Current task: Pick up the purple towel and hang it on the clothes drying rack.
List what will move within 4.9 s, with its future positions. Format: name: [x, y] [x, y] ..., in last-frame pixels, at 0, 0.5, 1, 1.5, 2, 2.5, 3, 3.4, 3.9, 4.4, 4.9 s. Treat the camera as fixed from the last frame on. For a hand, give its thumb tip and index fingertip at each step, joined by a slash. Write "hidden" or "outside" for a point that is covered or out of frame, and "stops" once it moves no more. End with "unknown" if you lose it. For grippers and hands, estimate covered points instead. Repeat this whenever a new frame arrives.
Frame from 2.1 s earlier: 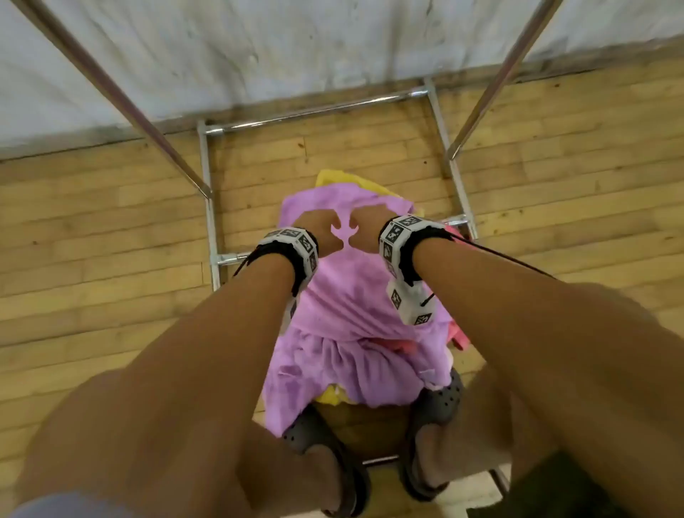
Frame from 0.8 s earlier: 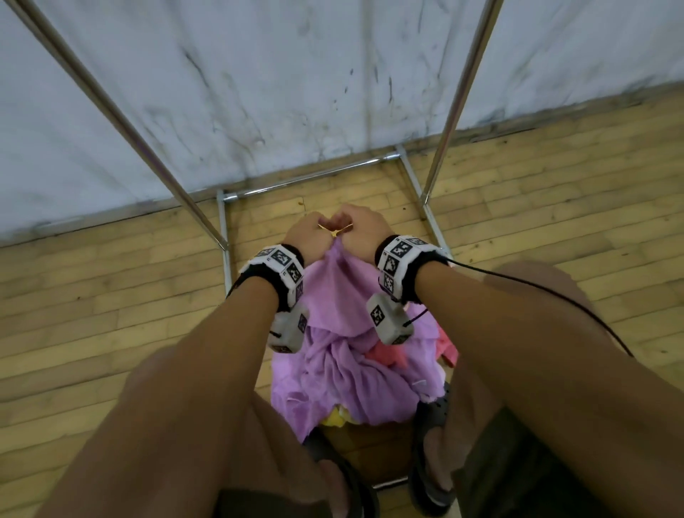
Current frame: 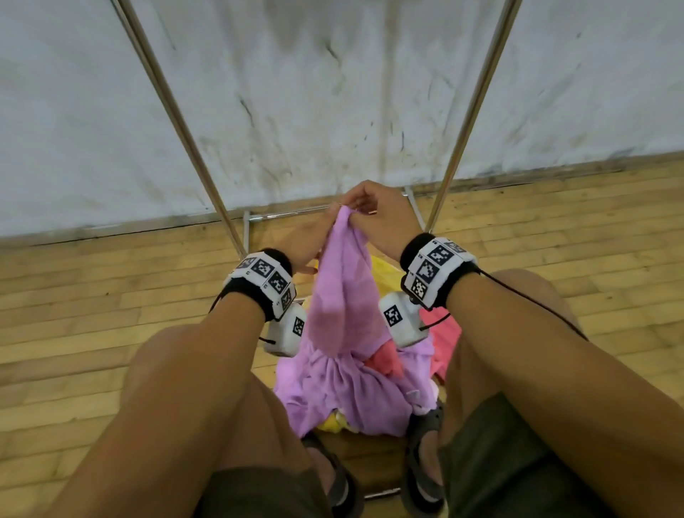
purple towel: [344, 288] [345, 277] [345, 271] [345, 272] [345, 267] [345, 262] [346, 260] [352, 264] [353, 267] [353, 266] [352, 274]
left hand: [342, 203]/[349, 232] [341, 222]/[345, 202] [337, 206]/[331, 189] [332, 222]/[339, 202] [334, 204]/[346, 201] [333, 211]/[338, 195] [324, 196]/[328, 193] [333, 208]/[343, 206] [335, 196]/[343, 203] [321, 216]/[331, 195] [334, 228]/[349, 215]
right hand: [355, 217]/[344, 206] [348, 204]/[353, 205] [350, 209]/[347, 203] [341, 208]/[336, 209] [343, 204]/[344, 207] [335, 213]/[332, 211] [343, 215]/[344, 205] [361, 231]/[353, 218] [346, 219]/[339, 206] [342, 232]/[345, 213] [347, 223]/[348, 206]

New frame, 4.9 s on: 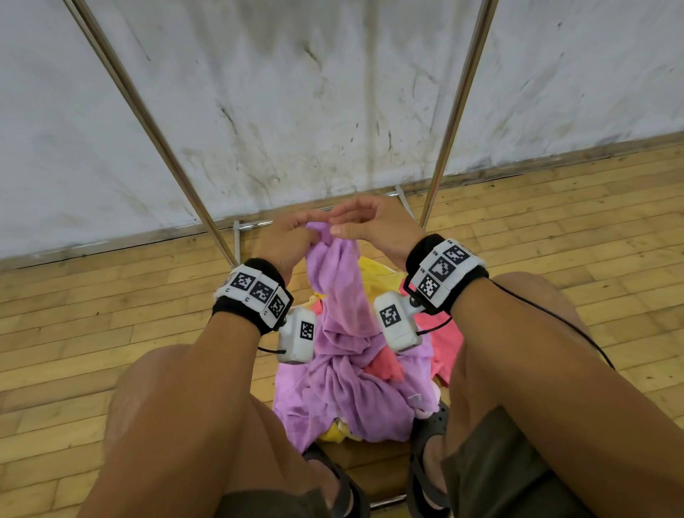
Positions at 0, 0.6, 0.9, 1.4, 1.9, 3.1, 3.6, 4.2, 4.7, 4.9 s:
left hand: [322, 239]/[337, 224] [346, 230]/[346, 231] [336, 220]/[338, 212] [342, 231]/[339, 207] [342, 224]/[340, 227] [331, 241]/[342, 237] [343, 235]/[338, 237] [342, 234]/[346, 231] [339, 231]/[339, 233] [338, 231]/[340, 230]
right hand: [334, 233]/[334, 215] [350, 210]/[350, 198] [339, 219]/[338, 210] [343, 233]/[330, 229] [339, 227]/[341, 222] [348, 238]/[335, 212] [347, 233]/[344, 233] [352, 229]/[345, 222] stops

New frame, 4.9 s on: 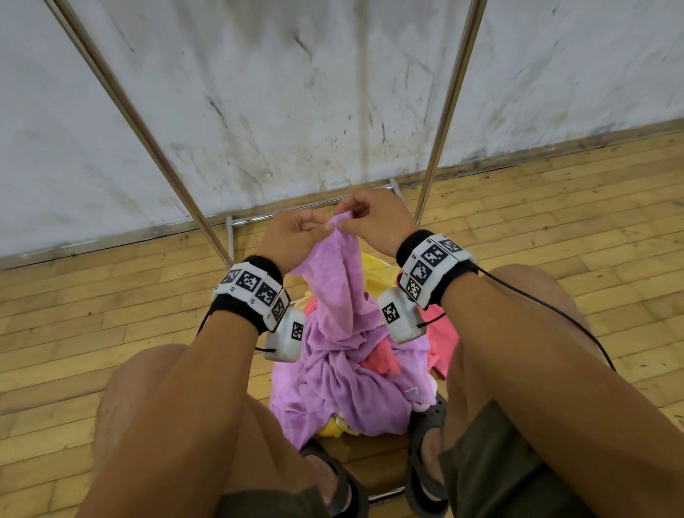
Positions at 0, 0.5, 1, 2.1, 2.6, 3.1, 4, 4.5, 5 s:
purple towel: [337, 280] [337, 281] [322, 256] outside outside outside outside outside outside
left hand: [331, 226]/[333, 225] [327, 225]/[329, 231] [283, 176]/[297, 176] outside outside unknown
right hand: [344, 224]/[337, 216] [343, 217]/[339, 201] [332, 169]/[308, 160] outside outside unknown

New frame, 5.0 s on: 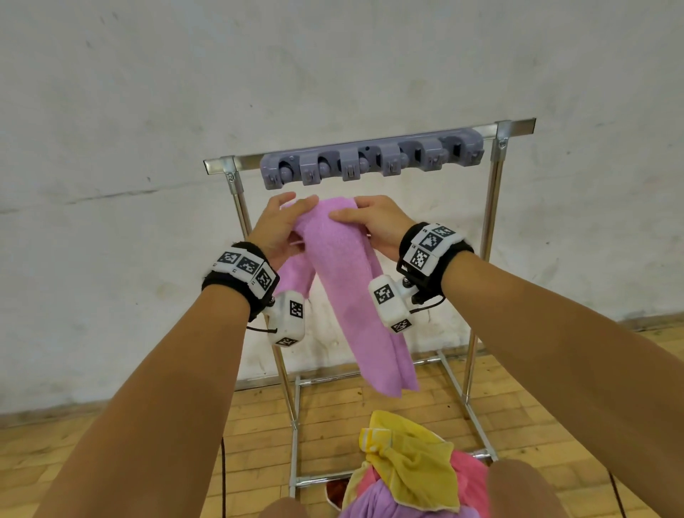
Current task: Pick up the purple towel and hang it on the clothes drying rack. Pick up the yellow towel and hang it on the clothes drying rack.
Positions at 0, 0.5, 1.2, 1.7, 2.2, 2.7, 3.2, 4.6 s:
purple towel: [344, 278] [329, 277] [317, 273] [286, 240] [282, 229] [286, 246] [290, 244] hidden
yellow towel: [413, 459] [413, 459] [413, 459] [413, 459] [413, 459] [413, 459] [413, 459] [405, 442]
left hand: [319, 203]/[298, 198] [295, 209]/[307, 195] [285, 204]/[288, 213] [249, 167]/[246, 164] [261, 168]/[256, 160] [276, 181]/[275, 169] [286, 182]/[291, 170] [392, 466]/[394, 463]
right hand: [332, 214]/[332, 212] [324, 204]/[327, 195] [306, 201]/[317, 191] [279, 176]/[287, 176] [270, 158]/[260, 156] [281, 190]/[279, 182] [294, 186]/[291, 184] [400, 465]/[404, 469]

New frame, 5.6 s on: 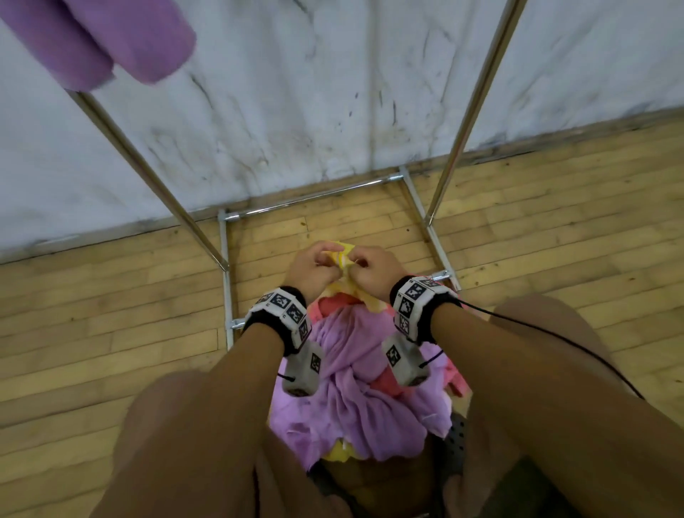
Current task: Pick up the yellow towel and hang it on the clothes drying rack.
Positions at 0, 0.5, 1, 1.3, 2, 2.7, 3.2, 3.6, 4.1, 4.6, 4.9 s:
yellow towel: [344, 276] [330, 322] [335, 337] [341, 319] [343, 343] [354, 333] [348, 338] [348, 341] stops
left hand: [335, 278]/[344, 258] [315, 243]/[303, 246] [335, 243]/[330, 235] [322, 250]/[343, 230] [326, 251]/[328, 229] [343, 265]/[332, 261] [313, 238]/[301, 243] [315, 236]/[304, 236] [291, 236]/[292, 198] [311, 227]/[304, 206] [318, 229]/[309, 212]
right hand: [345, 266]/[346, 273] [356, 224]/[355, 231] [322, 266]/[326, 233] [352, 223]/[348, 216] [333, 275]/[328, 234] [347, 235]/[359, 212] [345, 263]/[347, 261] [315, 266]/[343, 276] [323, 260]/[338, 285] [324, 273]/[334, 272] [334, 267]/[347, 275]

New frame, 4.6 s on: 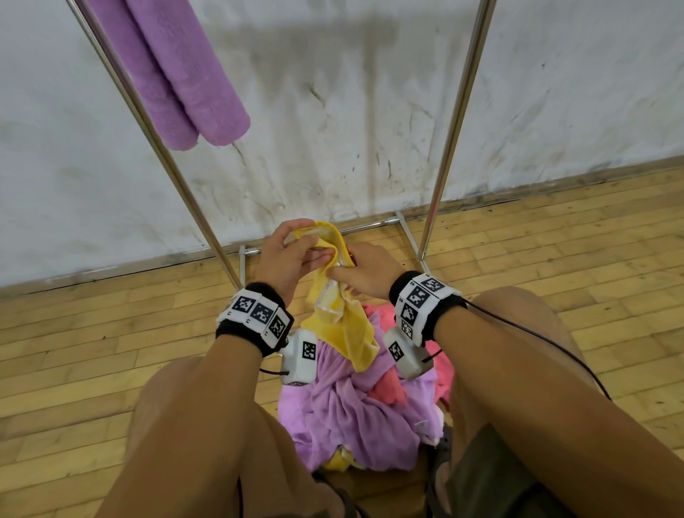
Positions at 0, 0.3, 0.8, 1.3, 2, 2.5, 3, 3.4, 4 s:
yellow towel: [337, 302] [337, 303] [342, 302] [342, 304] [340, 307] [336, 282] [311, 220] [300, 158] [287, 34]
left hand: [318, 237]/[314, 224] [322, 238]/[317, 228] [322, 264]/[322, 232] [335, 253]/[329, 252] [335, 257]/[331, 256] [345, 222]/[333, 217] [319, 93]/[302, 105] outside outside
right hand: [326, 270]/[334, 272] [333, 267]/[343, 275] [334, 265]/[355, 273] [339, 250]/[342, 256] [346, 255]/[342, 258] [355, 217]/[339, 209] [362, 88]/[337, 88] outside outside

